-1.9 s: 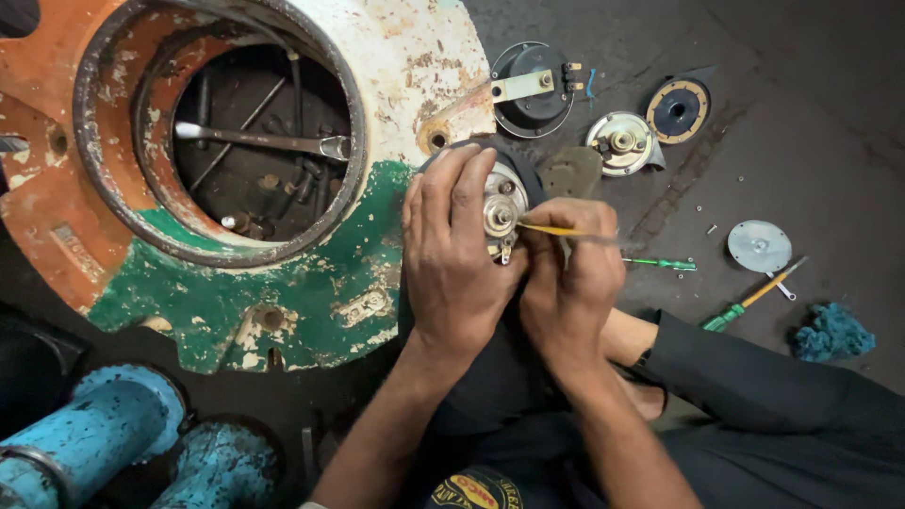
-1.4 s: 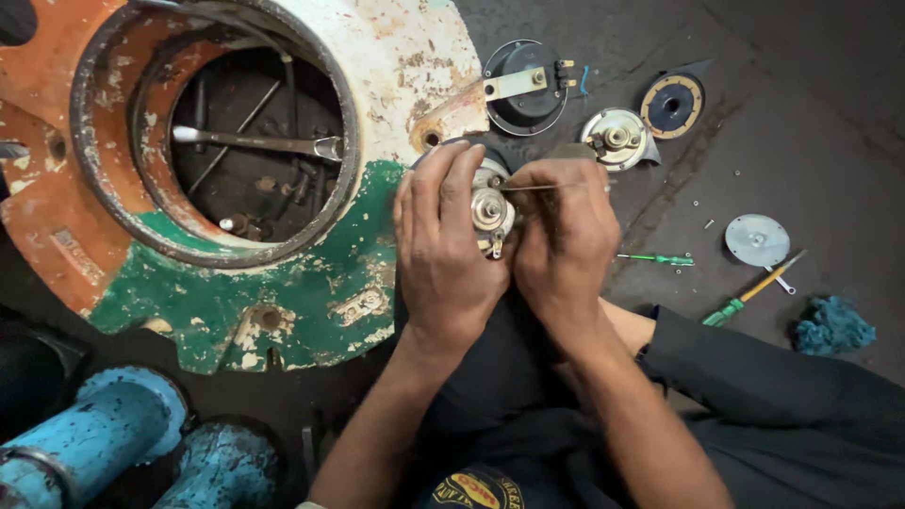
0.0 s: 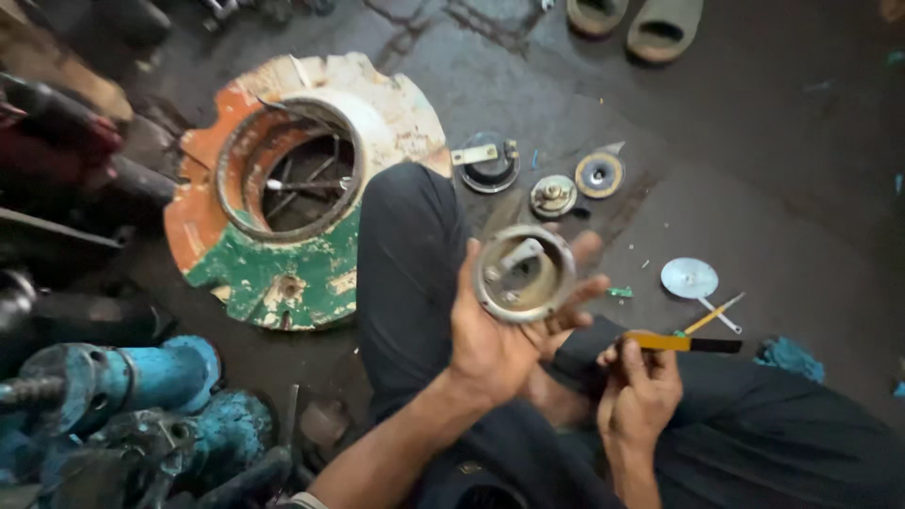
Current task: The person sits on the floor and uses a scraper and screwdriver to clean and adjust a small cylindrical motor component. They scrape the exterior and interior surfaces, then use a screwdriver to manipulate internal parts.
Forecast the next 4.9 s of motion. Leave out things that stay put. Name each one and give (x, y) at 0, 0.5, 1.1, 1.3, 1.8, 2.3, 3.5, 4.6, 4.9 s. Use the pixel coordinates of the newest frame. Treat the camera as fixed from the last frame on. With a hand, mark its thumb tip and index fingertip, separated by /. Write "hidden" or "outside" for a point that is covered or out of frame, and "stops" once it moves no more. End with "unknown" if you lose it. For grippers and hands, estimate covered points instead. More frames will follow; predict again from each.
round metal horn housing: (523, 273) (606, 364) (644, 391) (635, 373) (438, 270) (452, 237) (609, 236) stops
yellow and black scraper blade: (683, 344) (614, 323) (552, 305) (553, 302) (510, 299) (580, 308) (714, 293) (720, 274) (723, 270)
left hand: (461, 246)/(543, 232) (544, 314)/(638, 306) (589, 356)/(672, 333) (579, 334)/(654, 317) (399, 255)/(453, 230) (408, 206)/(469, 200) (595, 207)/(621, 213) stops
right hand: (625, 344)/(629, 337) (594, 316)/(597, 304) (544, 362)/(552, 347) (536, 363)/(547, 346) (510, 330)/(526, 322) (570, 333)/(582, 328) (664, 283)/(661, 273) (654, 272)/(656, 267) (660, 271)/(660, 266)

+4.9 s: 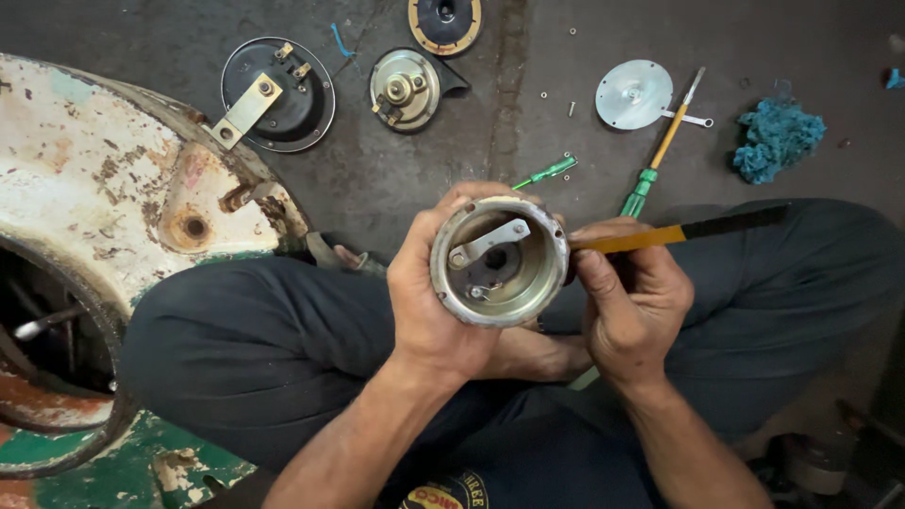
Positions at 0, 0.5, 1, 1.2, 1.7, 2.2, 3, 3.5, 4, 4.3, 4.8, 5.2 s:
round metal horn housing: (499, 260) (507, 259) (497, 267) (484, 266) (486, 268) (489, 270) (497, 274) (489, 271) (485, 266) (492, 279) (506, 291) (497, 288)
yellow and black scraper blade: (679, 232) (699, 236) (632, 216) (594, 246) (595, 258) (600, 256) (612, 234) (591, 285) (567, 297) (621, 231) (716, 228) (622, 295)
left hand: (447, 203)/(509, 196) (459, 209)/(515, 200) (460, 220)/(503, 212) (464, 223)/(504, 217) (465, 226)/(507, 223) (469, 230)/(510, 229) (467, 228)/(508, 226) (466, 229)/(508, 229) (464, 229)/(505, 228) (467, 231)/(512, 230) (465, 240)/(516, 234) (458, 244)/(510, 235)
right hand: (586, 253)/(583, 238) (603, 251)/(602, 237) (523, 228)/(532, 210) (498, 246)/(508, 231) (500, 245)/(511, 234) (507, 249)/(520, 235) (503, 244)/(516, 234) (496, 243)/(508, 233) (488, 245)/(498, 232) (529, 246)/(531, 238) (619, 247)/(612, 238) (524, 278)/(538, 266)

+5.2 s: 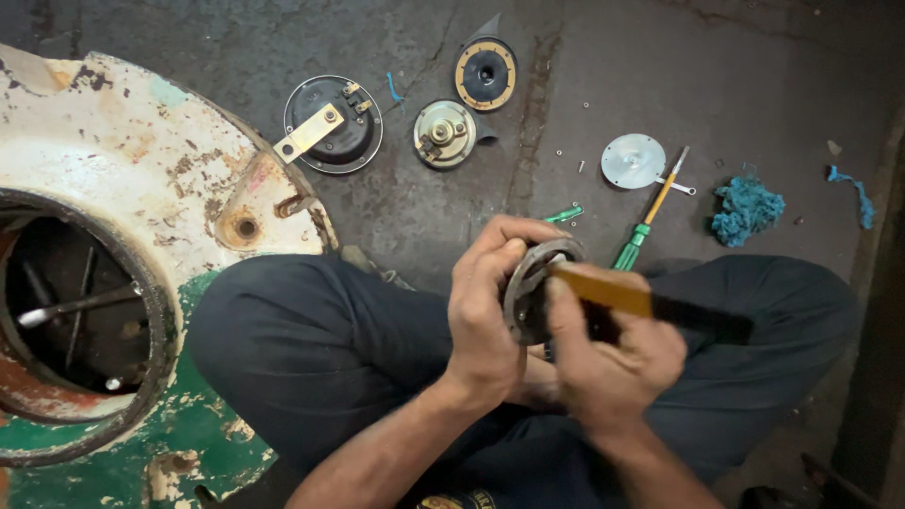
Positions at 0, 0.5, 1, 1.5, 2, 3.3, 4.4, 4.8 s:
round metal horn housing: (537, 290) (532, 287) (530, 278) (537, 279) (542, 270) (482, 240) (502, 269) (501, 264)
yellow and black scraper blade: (648, 303) (626, 330) (623, 318) (711, 294) (652, 265) (524, 260) stops
small green tester screwdriver: (560, 216) (560, 216) (560, 216) (560, 216) (560, 216) (561, 278) (573, 313) (590, 326)
left hand: (505, 248)/(552, 244) (500, 244)/(543, 238) (498, 243)/(538, 234) (501, 233)/(545, 227) (494, 221)/(540, 217) (437, 209)/(473, 199) (502, 252)/(507, 228) (517, 255)/(508, 225)
right hand: (560, 285)/(573, 274) (549, 277)/(565, 262) (551, 278)/(560, 266) (613, 283)/(613, 277) (589, 281)/(586, 282) (569, 305)/(581, 274) (531, 364)/(542, 298) (540, 362)/(557, 303)

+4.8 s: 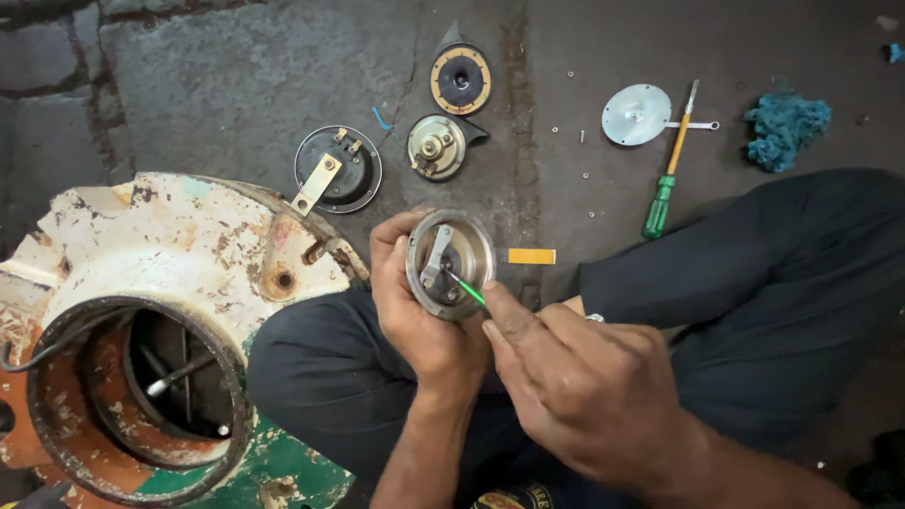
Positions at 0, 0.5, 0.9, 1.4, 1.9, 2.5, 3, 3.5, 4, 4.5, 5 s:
round metal horn housing: (450, 264) (453, 262) (457, 267) (464, 267) (482, 268) (481, 269) (482, 262) (457, 250) (476, 248) (441, 237) (438, 238)
small green tester screwdriver: (477, 297) (466, 287) (492, 272) (520, 278) (518, 283) (527, 283) (506, 277) (482, 275) (500, 263) (489, 269) (478, 274)
left hand: (463, 253)/(445, 229) (413, 250)/(440, 230) (442, 248)/(453, 232) (435, 243)/(447, 218) (451, 246)/(471, 226) (453, 242)/(473, 221) (443, 239)/(459, 217) (423, 234)/(432, 210) (444, 229)/(453, 208) (405, 224)/(416, 203) (409, 229)/(408, 203)
right hand: (493, 342)/(489, 285) (485, 339)/(475, 282) (504, 296)/(486, 263) (529, 301)/(514, 268) (525, 316)/(524, 277) (528, 301)/(522, 272) (518, 310)/(512, 272) (500, 321)/(484, 266) (513, 276)/(516, 261) (467, 297)/(467, 268) (472, 304)/(464, 264)

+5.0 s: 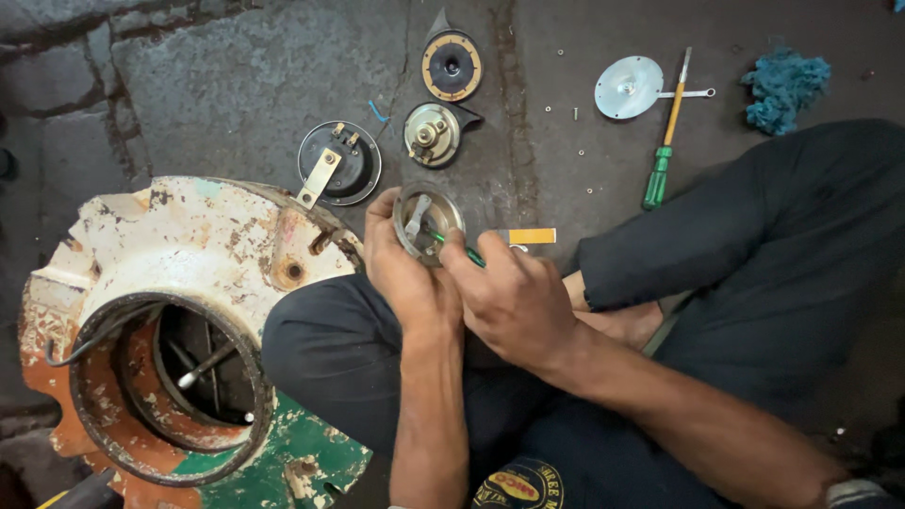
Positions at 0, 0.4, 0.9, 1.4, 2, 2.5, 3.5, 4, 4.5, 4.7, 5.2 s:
round metal horn housing: (428, 223) (428, 217) (418, 222) (438, 223) (440, 218) (449, 218) (437, 216) (437, 216) (448, 210) (449, 209) (436, 217)
small green tester screwdriver: (461, 250) (458, 242) (453, 235) (459, 238) (464, 242) (467, 235) (466, 242) (466, 246) (484, 232) (482, 232) (453, 239)
left hand: (400, 216)/(397, 192) (398, 206)/(394, 187) (385, 210)/(380, 190) (406, 211)/(411, 179) (409, 208)/(414, 176) (419, 204)/(420, 169) (413, 210)/(422, 174) (417, 206)/(417, 171) (421, 196)/(425, 161) (419, 195)/(422, 161) (410, 208)/(425, 176)
right hand: (459, 281)/(447, 242) (473, 271)/(467, 240) (474, 263)/(462, 231) (469, 271)/(457, 238) (475, 271)/(458, 238) (484, 268)/(473, 240) (451, 263)/(447, 247) (471, 272)/(463, 252) (490, 240)/(493, 231) (494, 236)/(495, 242) (469, 235)/(471, 257)

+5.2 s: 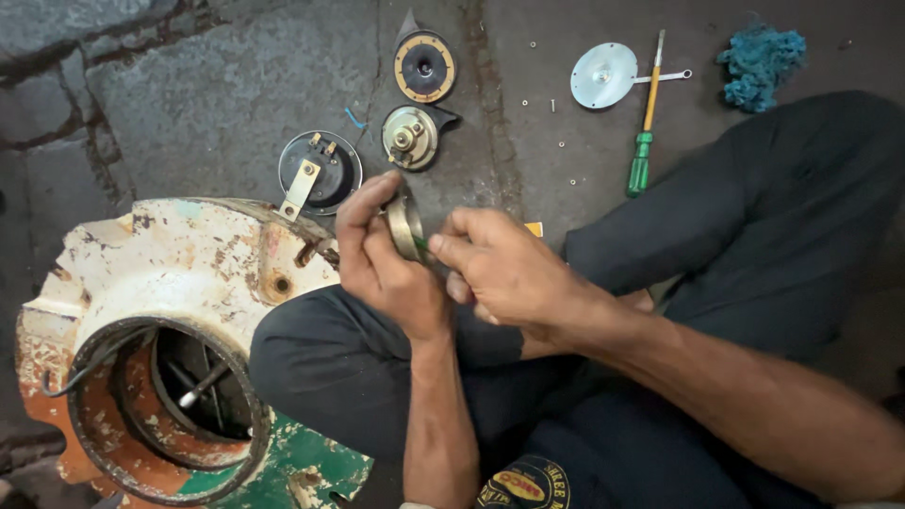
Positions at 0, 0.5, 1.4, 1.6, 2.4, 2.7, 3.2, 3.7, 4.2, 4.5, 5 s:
round metal horn housing: (406, 226) (406, 218) (414, 223) (415, 224) (424, 223) (427, 223) (432, 226) (431, 221) (437, 216) (448, 213) (453, 215)
small green tester screwdriver: (426, 246) (430, 234) (452, 228) (451, 231) (455, 230) (458, 231) (450, 227) (473, 224) (474, 221) (485, 218) (490, 221)
left hand: (379, 218)/(392, 186) (370, 211)/(373, 177) (369, 205)/(382, 177) (373, 205)/(387, 177) (382, 201)/(398, 174) (389, 202)/(404, 175) (400, 207)/(417, 181) (374, 196)/(420, 174) (364, 187)/(430, 171) (374, 183)/(447, 171) (381, 184)/(458, 171)
right hand: (441, 242)/(444, 264) (439, 244)/(453, 238) (454, 238)/(471, 230) (453, 245)/(469, 235) (461, 247)/(467, 235) (466, 252)/(467, 232) (472, 252)/(461, 231) (492, 245)/(487, 220) (490, 239)/(486, 219) (497, 235)/(498, 217) (500, 233)/(505, 215)

